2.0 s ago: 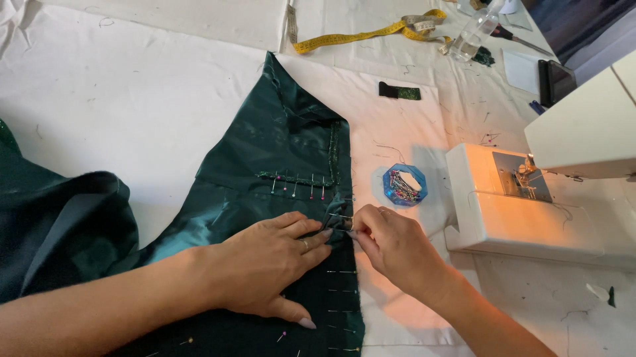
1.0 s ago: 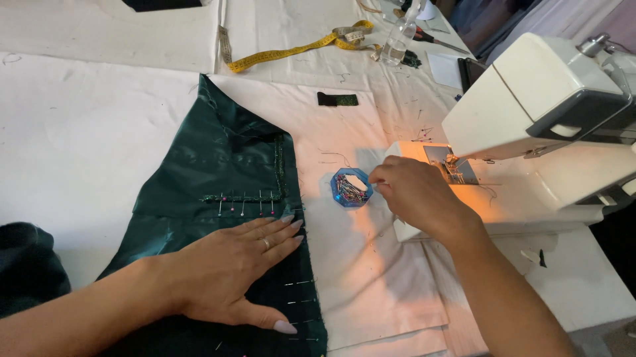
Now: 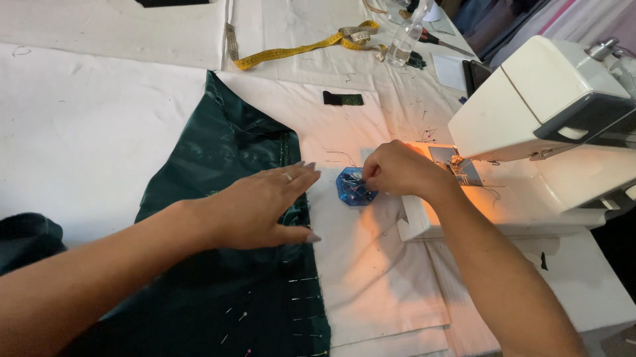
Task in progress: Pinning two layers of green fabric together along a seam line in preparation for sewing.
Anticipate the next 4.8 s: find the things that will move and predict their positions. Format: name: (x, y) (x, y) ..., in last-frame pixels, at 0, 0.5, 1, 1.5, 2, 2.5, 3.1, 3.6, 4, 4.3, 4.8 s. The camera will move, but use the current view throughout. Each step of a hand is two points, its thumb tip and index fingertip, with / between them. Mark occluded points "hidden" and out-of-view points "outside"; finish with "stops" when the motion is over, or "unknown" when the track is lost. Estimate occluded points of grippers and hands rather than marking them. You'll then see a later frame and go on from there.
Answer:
straight sewing pin: hidden (366, 179) (365, 166) (369, 174) (372, 175) (369, 169) (321, 235) (312, 248) (310, 252) stops
left hand: (316, 237)/(318, 174) (353, 172)/(363, 164) (353, 176)/(359, 175) (356, 176)/(361, 173) (359, 180)/(364, 176) (371, 186)/(363, 168) (292, 231)/(280, 248) (290, 293)/(293, 255) (290, 298)/(294, 257) (288, 303)/(296, 258) (287, 305)/(298, 260)
right hand: (374, 187)/(367, 188) (375, 190)/(366, 180) (380, 184)/(368, 166) (384, 177)/(375, 174) (385, 178)/(378, 176) (387, 171)/(380, 178) (334, 232)/(323, 232) (325, 245)/(325, 248) (323, 250)/(328, 258) (321, 251)/(324, 257) (322, 249)/(323, 254)

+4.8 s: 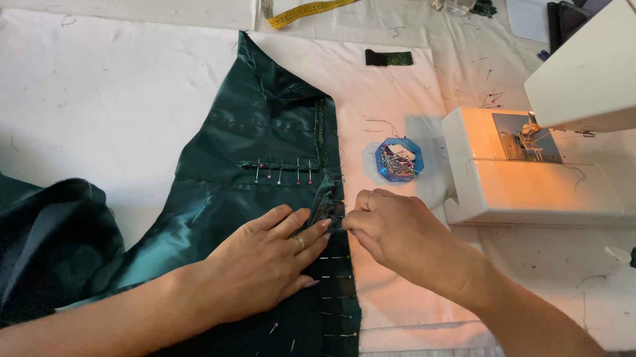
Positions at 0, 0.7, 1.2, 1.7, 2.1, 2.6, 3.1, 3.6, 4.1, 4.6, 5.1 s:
dark green satin garment: (229, 205) (229, 205) (229, 205) (229, 205) (227, 209) (228, 208) (227, 206) (228, 203) (227, 204) (222, 202) (216, 202)
left hand: (314, 284)/(327, 237) (317, 289)/(329, 238) (305, 288)/(315, 238) (303, 289)/(314, 236) (309, 291)/(313, 233) (306, 295)/(315, 237) (303, 293)/(314, 238) (303, 292)/(315, 241) (306, 294)/(318, 237) (303, 254)/(271, 249) (296, 244)/(264, 254)
right hand: (354, 228)/(354, 234) (362, 240)/(351, 240) (360, 234)/(351, 237) (347, 233)/(340, 234) (340, 233)/(333, 233) (340, 234)/(334, 233) (334, 236)/(332, 233) (346, 236)/(345, 234) (336, 236)/(339, 234) (332, 277)/(323, 246) (335, 295)/(317, 239)

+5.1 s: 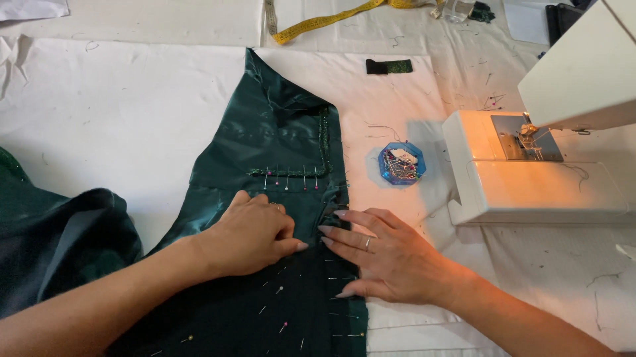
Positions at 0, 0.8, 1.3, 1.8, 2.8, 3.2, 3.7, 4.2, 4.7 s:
straight sewing pin: hidden hidden hidden (357, 240) (344, 235) (371, 230) (368, 227) (365, 223) (348, 220)
dark green satin garment: (229, 206) (239, 208) (241, 209) (239, 209) (239, 208) (241, 207) stops
left hand: (305, 246)/(274, 255) (313, 250)/(306, 238) (316, 245)/(291, 251) (316, 242)/(297, 252) (315, 238)/(299, 249) (315, 237)/(300, 250) (319, 237)/(290, 243) (316, 240)/(292, 244) (315, 240)/(300, 247)
right hand: (343, 293)/(325, 240) (372, 294)/(362, 256) (367, 300)/(359, 258) (368, 246)/(358, 234) (353, 236)/(356, 238) (379, 232)/(380, 233) (386, 258)/(355, 239) (374, 227)/(370, 224) (356, 221)/(353, 218)

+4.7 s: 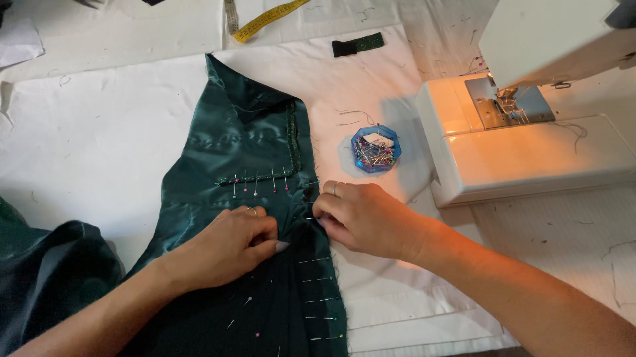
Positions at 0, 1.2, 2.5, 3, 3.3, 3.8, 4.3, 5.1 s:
straight sewing pin: (314, 219) (322, 227) (342, 214) (341, 218) (339, 222) (337, 223) (312, 236) (305, 240)
dark green satin garment: (212, 216) (214, 217) (211, 231) stops
left hand: (281, 245)/(268, 253) (290, 254)/(301, 246) (280, 279)/(296, 246) (282, 289)/(301, 252) stops
right hand: (322, 220)/(321, 216) (334, 226)/(327, 228) (362, 210)/(363, 212) (360, 206)/(359, 210) (358, 210)/(353, 213) (353, 211)/(358, 218) (344, 238)/(318, 234) (322, 237)/(314, 238)

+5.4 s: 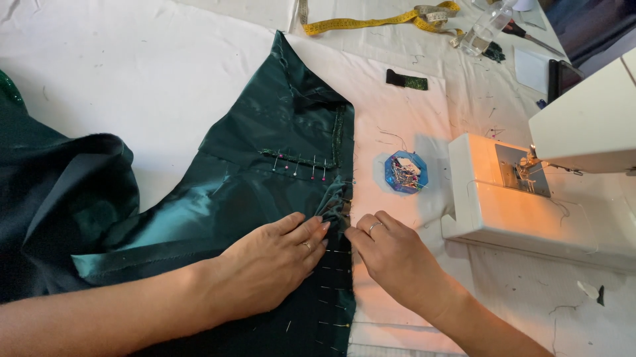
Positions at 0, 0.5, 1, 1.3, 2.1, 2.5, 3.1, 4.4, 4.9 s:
right hand: (368, 235)/(349, 232) (369, 240)/(360, 240) (356, 234)/(354, 238) (352, 238)/(350, 241) (350, 240)/(353, 243) (354, 238)/(356, 243) (358, 240)/(356, 246) (340, 240)/(340, 244) (339, 242)/(361, 233)

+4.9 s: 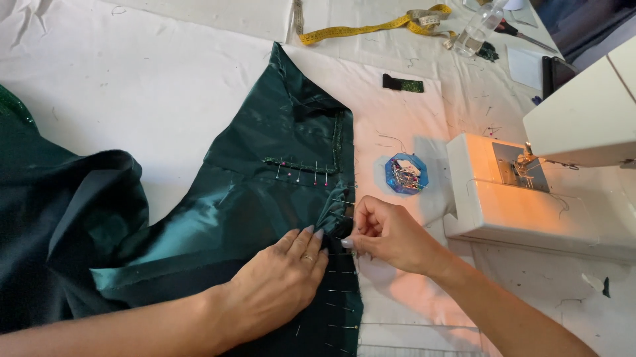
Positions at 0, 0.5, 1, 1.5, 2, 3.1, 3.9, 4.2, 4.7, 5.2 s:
straight sewing pin: (339, 239) (339, 239) (360, 227) hidden hidden (384, 232) (374, 229) (373, 235) (372, 236) (368, 218)
left hand: (315, 277)/(328, 251) (310, 270)/(330, 250) (330, 284)/(331, 242) (336, 311)/(342, 247) (332, 316)/(341, 244) (349, 286)/(325, 252) (341, 231)/(334, 234) (349, 231)/(342, 229) (367, 229)/(360, 233) (358, 213)/(353, 223)
right hand: (342, 243)/(363, 233) (348, 237)/(373, 226) (362, 228)/(378, 226) (362, 270)/(357, 255) (355, 257)/(350, 236) (390, 232)/(395, 239) (383, 229)/(377, 228) (382, 231)/(381, 231) (383, 234)/(381, 235) (381, 221)/(370, 221)

